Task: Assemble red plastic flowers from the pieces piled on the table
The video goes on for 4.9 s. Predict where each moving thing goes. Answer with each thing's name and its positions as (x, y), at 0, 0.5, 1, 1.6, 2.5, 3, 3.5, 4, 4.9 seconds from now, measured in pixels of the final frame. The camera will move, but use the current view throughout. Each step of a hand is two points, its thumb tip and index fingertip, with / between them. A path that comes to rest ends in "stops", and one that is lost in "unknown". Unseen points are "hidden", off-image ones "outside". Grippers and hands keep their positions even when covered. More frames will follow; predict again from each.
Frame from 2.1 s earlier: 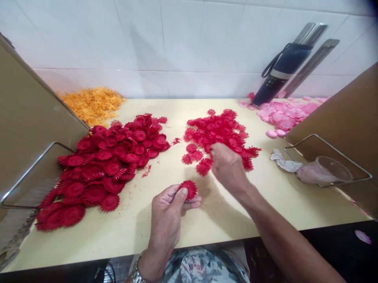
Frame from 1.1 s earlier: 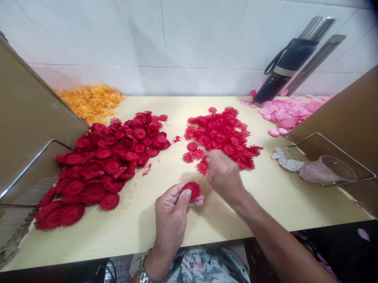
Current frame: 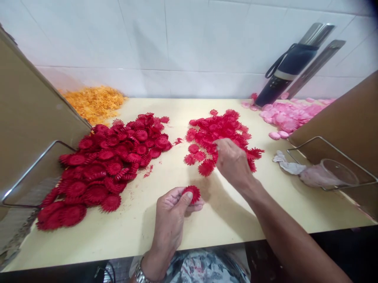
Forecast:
red plastic flower piece stack: (191, 194) (194, 188) (190, 193) (192, 189) (191, 189) (196, 193) (191, 195) (190, 196) (183, 196)
left hand: (195, 189)/(195, 191) (196, 189)/(199, 187) (194, 189)/(193, 191) (195, 189)/(198, 187) (195, 190)/(199, 189) (197, 195)/(200, 191) (193, 190)/(193, 198) (187, 185)/(183, 206) (185, 188)/(186, 200)
right hand: (221, 153)/(209, 151) (193, 189)/(194, 193) (220, 152)/(209, 149) (192, 184)/(192, 193) (190, 189)/(191, 194) (194, 192)/(198, 192) (194, 187)/(194, 195) (184, 202)/(189, 203) (206, 171)/(198, 168)

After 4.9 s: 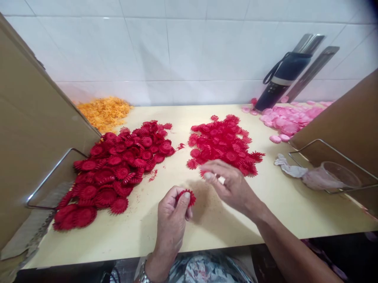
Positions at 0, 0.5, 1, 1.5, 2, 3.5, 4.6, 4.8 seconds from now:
red plastic flower piece stack: (187, 198) (194, 193) (194, 196) (191, 203) (193, 198) (188, 201) (191, 208) (192, 206)
left hand: (188, 190)/(189, 202) (191, 189)/(194, 204) (195, 190)/(197, 195) (190, 184)/(188, 202) (193, 196)/(196, 210) (192, 194)/(189, 204) (188, 199)/(191, 215) (191, 199)/(193, 208)
right hand: (207, 174)/(200, 171) (195, 190)/(197, 197) (219, 153)/(213, 159) (199, 186)/(199, 188) (200, 193)/(199, 199) (196, 206)/(199, 208) (217, 174)/(219, 181) (231, 151)/(227, 150)

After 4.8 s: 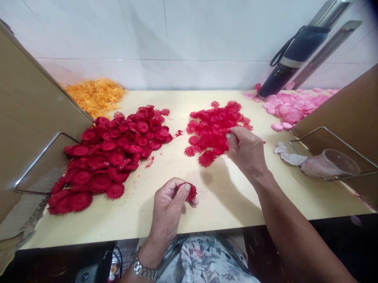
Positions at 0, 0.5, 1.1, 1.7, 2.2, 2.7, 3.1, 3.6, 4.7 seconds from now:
red plastic flower piece stack: (190, 192) (192, 186) (195, 186) (196, 183) (193, 184) (195, 184) (196, 184) (194, 189) hidden
left hand: (189, 184)/(190, 193) (191, 180)/(193, 185) (193, 181)/(194, 190) (193, 178)/(194, 183) (195, 179)/(191, 190) (192, 180)/(190, 200) (194, 183)/(195, 197) (195, 181)/(193, 190) (193, 184)/(198, 192)
right hand: (231, 137)/(227, 137) (191, 185)/(193, 196) (197, 177)/(200, 193) (200, 179)/(204, 186) (201, 184)/(201, 190) (197, 192)/(202, 197) (217, 162)/(221, 173) (223, 150)/(219, 151) (226, 153)/(226, 162)

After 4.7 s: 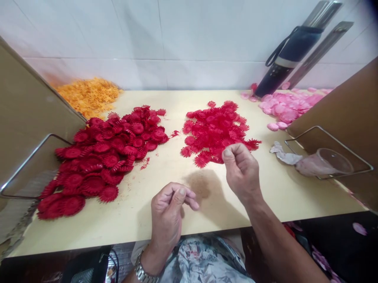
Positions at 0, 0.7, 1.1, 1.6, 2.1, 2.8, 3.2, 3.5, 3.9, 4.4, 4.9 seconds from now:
red plastic flower piece stack: hidden (188, 184) (180, 181) (194, 185) (197, 183) (191, 182) (194, 181) (198, 183) (194, 183) (200, 192) (202, 188)
left hand: (186, 186)/(191, 194) (187, 176)/(184, 185) (179, 173)/(179, 178) (188, 181)/(192, 181) (192, 186)/(193, 189) (190, 177)/(190, 180) (197, 181)/(196, 182) (196, 182)/(196, 184) (194, 181)/(194, 188) (199, 190)/(201, 196) (199, 190)/(201, 189)
right hand: (220, 154)/(220, 162) (202, 192)/(200, 201) (226, 134)/(223, 137) (192, 183)/(194, 192) (200, 179)/(194, 186) (198, 172)/(199, 169) (200, 178)/(201, 191) (202, 178)/(197, 182) (202, 183)/(198, 183) (200, 188)/(198, 183) (206, 184)/(206, 192)

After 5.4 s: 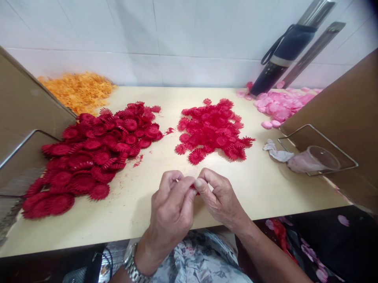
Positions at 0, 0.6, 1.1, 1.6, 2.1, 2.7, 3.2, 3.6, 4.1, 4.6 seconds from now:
red plastic flower piece stack: (193, 187) (196, 189) (216, 190) (205, 184) (198, 184) (202, 186) (198, 189) (203, 189) (212, 189) (205, 180)
left hand: (190, 189)/(198, 183) (189, 192)/(195, 201) (169, 186)/(174, 194) (180, 180)/(180, 175) (190, 181)/(194, 183) (196, 184)/(200, 187) (200, 187)/(206, 188) (198, 186)/(198, 193) (181, 174)/(179, 176) (195, 176)/(193, 179)
right hand: (196, 180)/(200, 194) (195, 193)/(201, 196) (218, 184)/(217, 192) (209, 178)/(204, 179) (202, 180)/(199, 180) (204, 182)/(204, 190) (205, 180)/(211, 197) (202, 193)/(210, 200) (219, 184)/(216, 189) (211, 179)/(201, 178)

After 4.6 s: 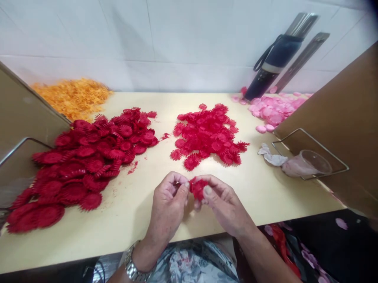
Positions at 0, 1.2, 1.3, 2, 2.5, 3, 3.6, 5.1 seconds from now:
red plastic flower piece stack: hidden hidden hidden hidden hidden (127, 175) (169, 182) (176, 188)
left hand: (189, 184)/(187, 188) (121, 207)/(129, 210) (120, 209)/(131, 212) unknown
right hand: (204, 187)/(195, 187) (182, 135)/(178, 127) (160, 137)/(160, 134) (175, 119)/(173, 120) (136, 157)/(132, 157) (141, 176)/(132, 177) (169, 172)/(179, 185) (181, 174)/(191, 189)

